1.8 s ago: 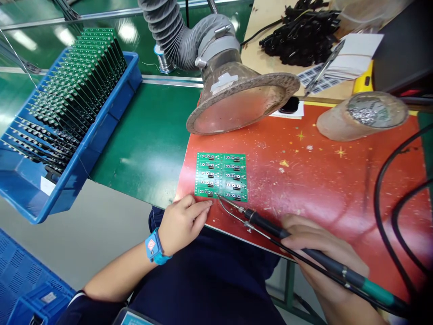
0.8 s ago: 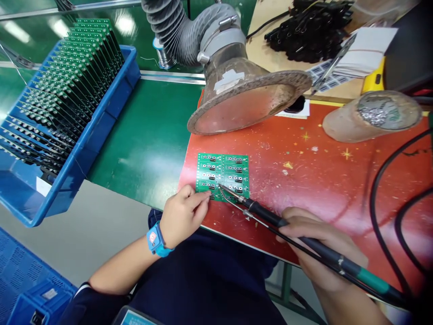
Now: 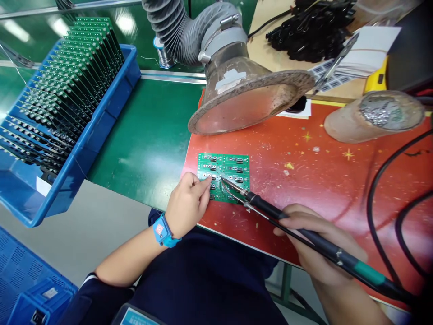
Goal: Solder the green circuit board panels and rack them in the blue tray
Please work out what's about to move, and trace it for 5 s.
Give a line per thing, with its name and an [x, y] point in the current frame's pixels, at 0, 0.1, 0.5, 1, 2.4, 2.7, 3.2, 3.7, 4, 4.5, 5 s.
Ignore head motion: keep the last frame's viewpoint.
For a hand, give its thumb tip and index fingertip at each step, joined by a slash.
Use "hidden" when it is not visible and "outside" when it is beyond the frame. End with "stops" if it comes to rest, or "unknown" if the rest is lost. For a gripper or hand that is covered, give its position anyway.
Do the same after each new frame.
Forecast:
black and green soldering iron: [311, 240] [311, 239] [310, 236] hidden [302, 209] [299, 206] [304, 219] [309, 230] [313, 225] [271, 199] [262, 192]
left hand: [207, 186]/[210, 178] [207, 185]/[211, 177] [211, 183]/[214, 176] [210, 185]/[212, 180] [210, 168]/[213, 163] [211, 165]/[214, 162] [215, 169]/[216, 167] [216, 175]/[213, 170] [194, 175]/[199, 166] [188, 160]/[186, 165] [192, 160]/[190, 165]

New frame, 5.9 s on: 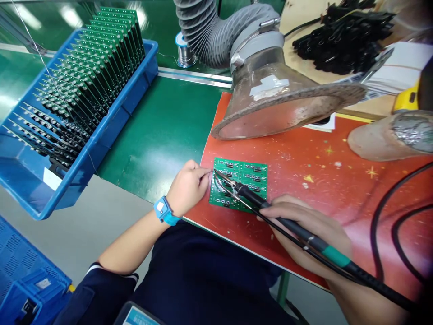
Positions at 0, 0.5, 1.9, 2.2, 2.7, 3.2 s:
black and green soldering iron: [292, 227] [291, 238] [293, 246] [294, 253] [295, 263] [296, 275]
left hand: [208, 172]/[213, 173] [206, 180]/[209, 183] [202, 181]/[207, 178] [201, 186]/[205, 188] [199, 193]/[203, 194] [201, 198]/[201, 201]
right hand: [269, 216]/[261, 215] [270, 225]/[261, 224] [272, 232]/[264, 233] [275, 239]/[265, 240] [275, 247]/[267, 251] [275, 257]/[266, 261]

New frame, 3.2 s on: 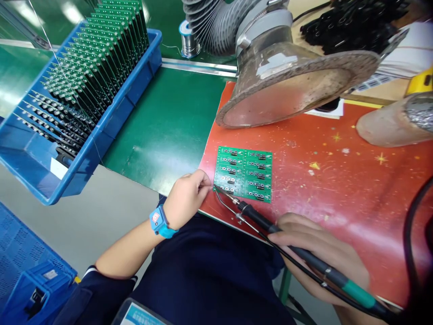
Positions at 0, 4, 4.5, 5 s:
green circuit board panel: [244, 173] outside [59, 144] hidden
blue plastic tray: [83, 120] [83, 120] [83, 120] [88, 101]
left hand: [206, 187]/[206, 188] [56, 175]/outside [86, 150]/[62, 139] [82, 164]/[71, 160]

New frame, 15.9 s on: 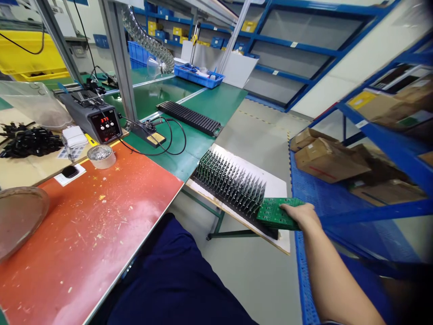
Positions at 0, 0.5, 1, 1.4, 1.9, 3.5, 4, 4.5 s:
black and green soldering iron: [154, 122] [154, 122] [154, 122] [154, 122] [154, 122] [162, 122] [114, 210] [115, 207]
stack of green circuit board panels: hidden [266, 159] [177, 192] [90, 225] [79, 244] [62, 261] [62, 259] [51, 265]

